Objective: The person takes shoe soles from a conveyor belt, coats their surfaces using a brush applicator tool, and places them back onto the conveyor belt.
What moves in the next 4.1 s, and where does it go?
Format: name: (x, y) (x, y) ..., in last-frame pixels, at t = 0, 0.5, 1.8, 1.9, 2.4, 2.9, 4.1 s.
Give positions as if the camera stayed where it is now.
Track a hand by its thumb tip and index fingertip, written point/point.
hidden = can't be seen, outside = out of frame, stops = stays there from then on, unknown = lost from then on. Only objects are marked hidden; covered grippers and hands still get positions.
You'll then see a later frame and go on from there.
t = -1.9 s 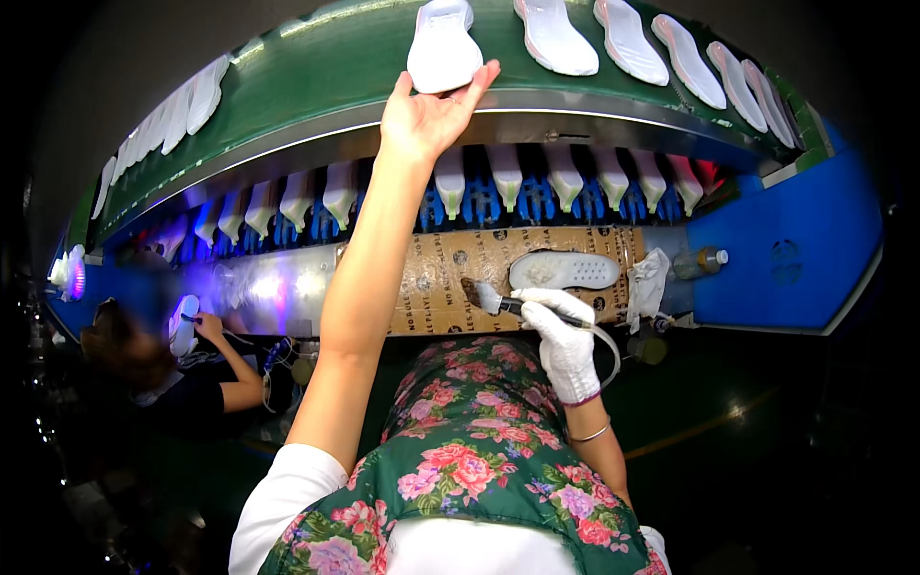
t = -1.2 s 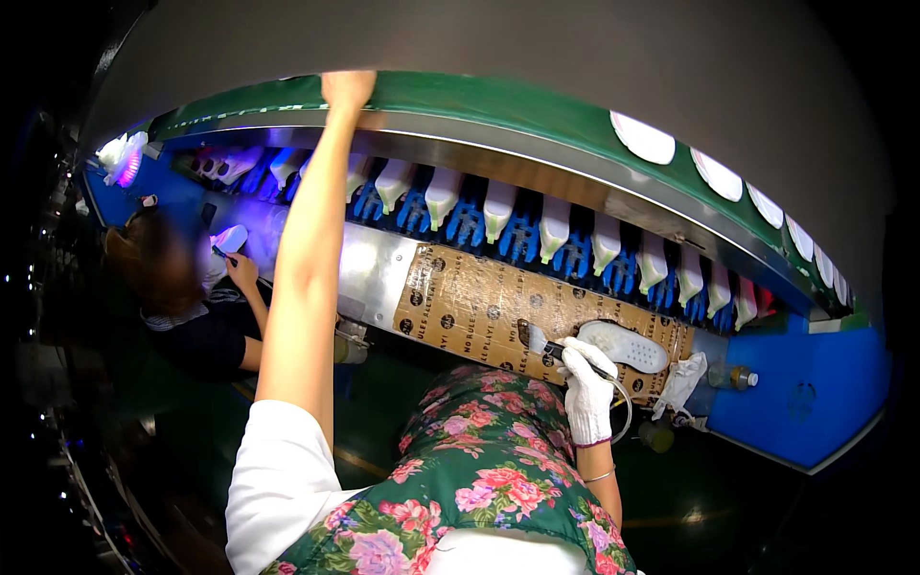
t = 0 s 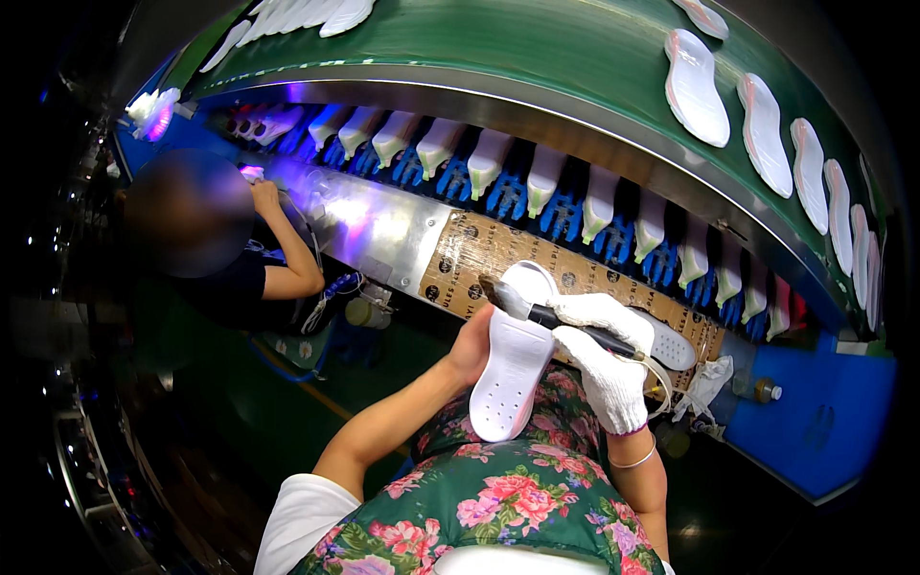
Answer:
brush applicator with feed tube: (543, 315) (569, 265) (490, 322) (499, 310) (469, 333) (477, 323) (489, 331)
white shoe sole: (515, 352) (541, 304) (487, 258) (472, 250) (462, 226) (492, 222) (529, 286)
left hand: (488, 293)/(534, 301) (479, 267)/(564, 268) (414, 240)/(525, 264) (410, 233)/(518, 263) (405, 208)/(501, 226) (435, 185)/(529, 213) (576, 252)/(549, 267)
right hand: (555, 335)/(561, 310) (572, 297)/(579, 278) (502, 354)/(492, 340) (508, 348)/(499, 329) (486, 358)/(478, 343) (487, 357)/(480, 338) (507, 357)/(504, 344)

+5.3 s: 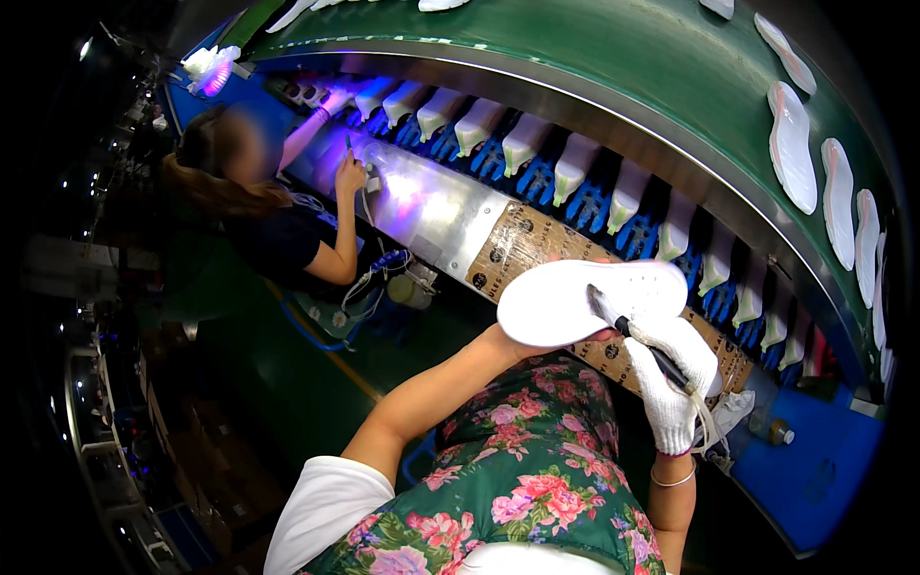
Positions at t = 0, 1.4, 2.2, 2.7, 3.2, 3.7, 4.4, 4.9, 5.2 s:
brush applicator with feed tube: (624, 326) (636, 303) (606, 328) (595, 333) (608, 340) (598, 348) (565, 363) (643, 331) (653, 314)
white shoe sole: (592, 300) (610, 295) (602, 255) (604, 242) (636, 250) (663, 268) (651, 263) (621, 289) (613, 296)
left hand: (558, 255)/(608, 260) (568, 282)/(638, 294) (549, 248)/(633, 259) (541, 224)/(631, 240) (571, 223)/(653, 245) (596, 216)/(667, 279) (583, 206)/(657, 259) (583, 245)/(636, 268) (579, 254)/(631, 278)
right hand: (631, 345)/(640, 331) (619, 341)/(636, 320) (608, 358)/(618, 342) (594, 363)/(597, 354) (610, 365)/(620, 348) (594, 382)/(599, 368) (572, 388)/(579, 370) (651, 349)/(656, 334) (640, 345)/(648, 333)

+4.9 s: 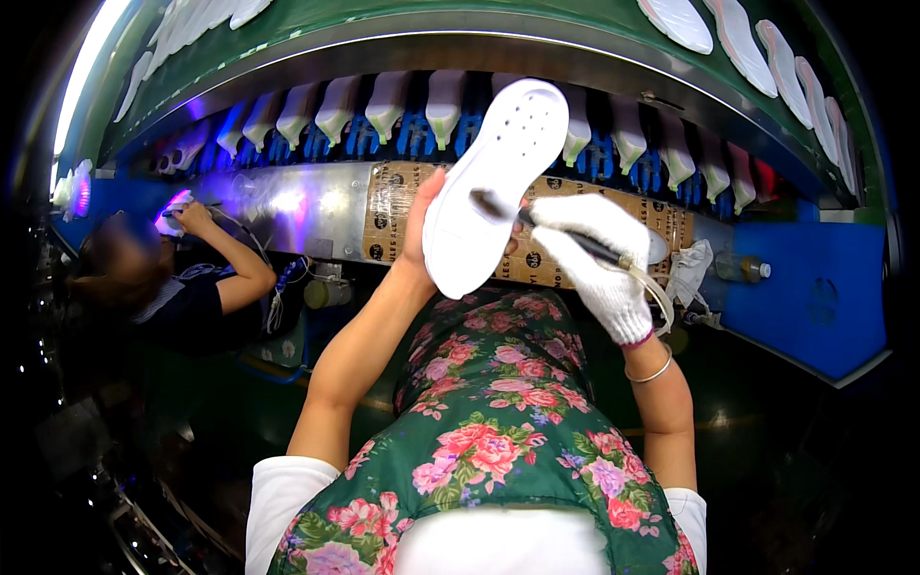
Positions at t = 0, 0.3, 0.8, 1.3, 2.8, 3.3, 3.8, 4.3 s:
brush applicator with feed tube: (526, 217) (528, 195) (624, 276) (608, 272) (552, 245) (489, 244) (481, 245) (483, 158)
white shoe sole: (493, 187) (489, 198) (450, 183) (482, 189) outside stops
white shoe sole: (250, 10) (250, 10) (250, 10) (250, 10) (265, 17) (412, 281) (464, 266) (476, 233)
left hand: (433, 162)/(507, 160) (437, 174)/(507, 172) (385, 163)/(490, 160) (401, 155)/(533, 162) (241, 58)/(227, 50) (352, 202)/(377, 197) (400, 237)/(507, 256) (406, 212)/(496, 186)
right hand: (546, 233)/(542, 215) (532, 234)/(530, 217) (648, 281)/(642, 260) (627, 282)/(625, 260) (572, 244)/(566, 233) (514, 252)/(506, 226) (498, 261)/(502, 232) (501, 204)/(487, 184)

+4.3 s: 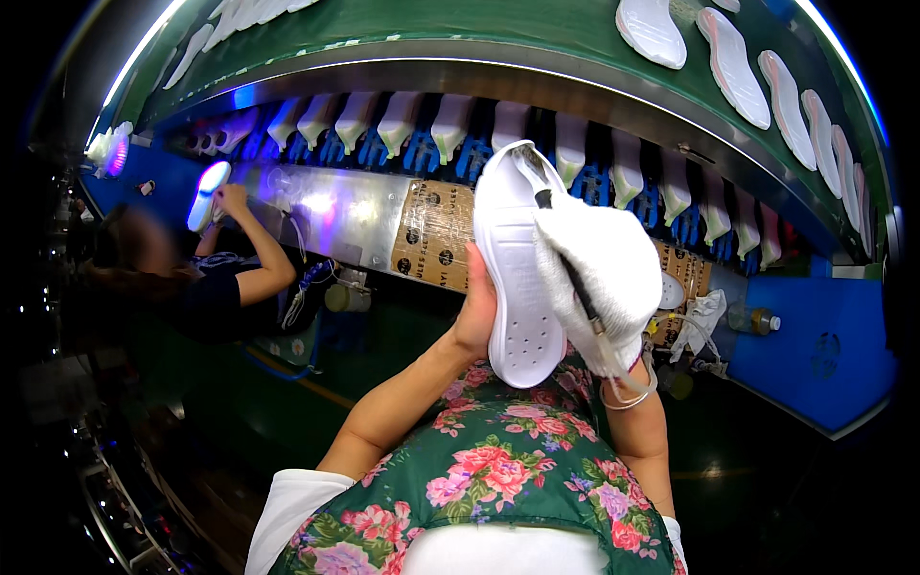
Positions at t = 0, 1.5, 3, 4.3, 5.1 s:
brush applicator with feed tube: (545, 200) (488, 285) (487, 301) (555, 267) (541, 268)
white shoe sole: (520, 266) (475, 209) (533, 235) (515, 227) (522, 251)
left hand: (459, 236)/(542, 223) (407, 200)/(523, 214) (523, 180)/(561, 224) (525, 159)/(565, 220) (444, 219)/(512, 206)
right hand: (554, 244)/(548, 225) (505, 320)/(497, 304) (504, 332)/(495, 315) (572, 279)/(572, 257) (548, 299)/(551, 281)

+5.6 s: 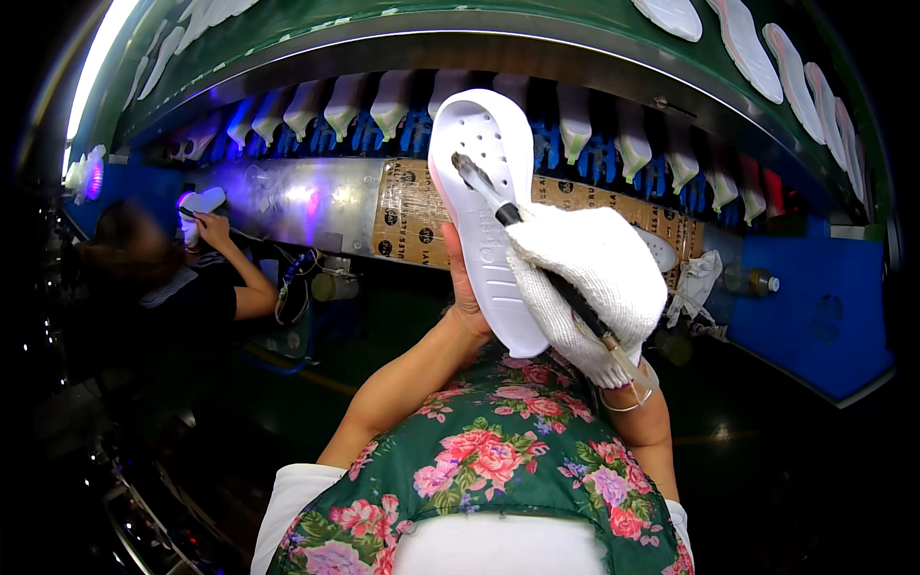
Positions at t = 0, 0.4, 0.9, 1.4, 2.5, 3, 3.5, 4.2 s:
brush applicator with feed tube: (509, 216) (478, 213) (505, 207) (481, 241) (506, 256) (474, 315) (476, 327) (482, 302)
white shoe sole: (492, 223) (495, 212) (496, 214) (483, 195) (479, 169) (506, 183) (554, 210) (547, 187)
left hand: (436, 225)/(531, 200) (457, 232)/(530, 215) (447, 228)/(529, 204) (423, 210)/(525, 187) (400, 183)/(500, 147) (398, 173)/(526, 157) (414, 164)/(550, 167) (451, 137)/(557, 156)
right hand: (523, 267)/(522, 235) (498, 262)/(497, 226) (511, 255)/(514, 229) (504, 275)/(499, 254) (520, 290)/(523, 264) (497, 344)/(493, 323) (499, 361)/(492, 343) (501, 330)/(501, 311)

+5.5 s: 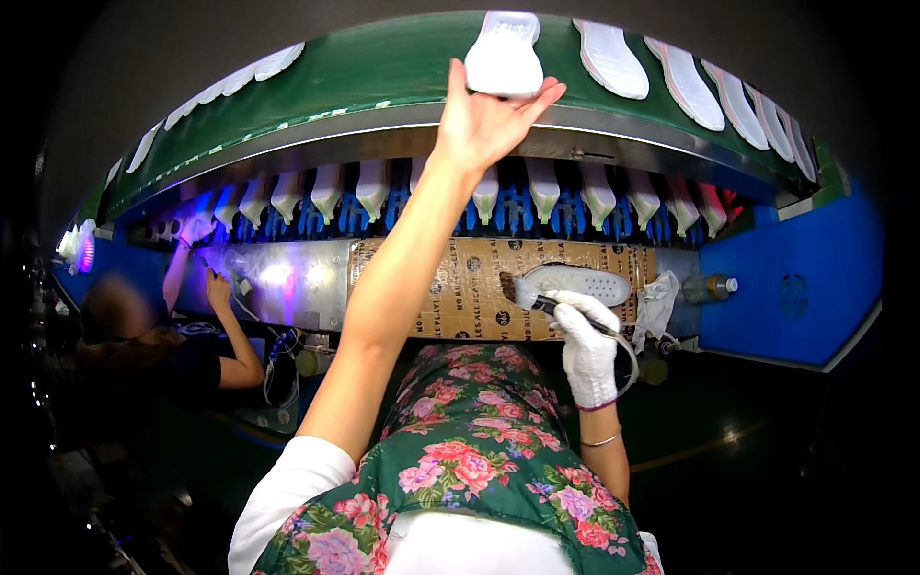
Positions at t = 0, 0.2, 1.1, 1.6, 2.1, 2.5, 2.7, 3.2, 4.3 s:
brush applicator with feed tube: (543, 303) (523, 306) (530, 276) (451, 313) (460, 290) (448, 269) (452, 276) (417, 317) (407, 353)
white shoe sole: (505, 55) (522, 70) stops
white shoe sole: (279, 62) (269, 82) (221, 235) (448, 366) (447, 324) (457, 317) (436, 322) (419, 301) (365, 268)
left hand: (448, 67)/(530, 69) (458, 74)/(530, 98) (174, 265)/(166, 230) (418, 303)/(456, 295) (390, 293)/(475, 277) (404, 293)/(481, 269) (380, 293)/(461, 267) (351, 289)/(439, 259) (310, 266)/(396, 242)
right hand: (552, 315)/(552, 299) (538, 313)/(539, 297) (549, 277)/(543, 260) (469, 323)/(467, 302) (478, 313)/(475, 295) (468, 309)/(452, 292) (463, 314)/(457, 288) (445, 352)/(427, 338) (432, 370)/(421, 355)

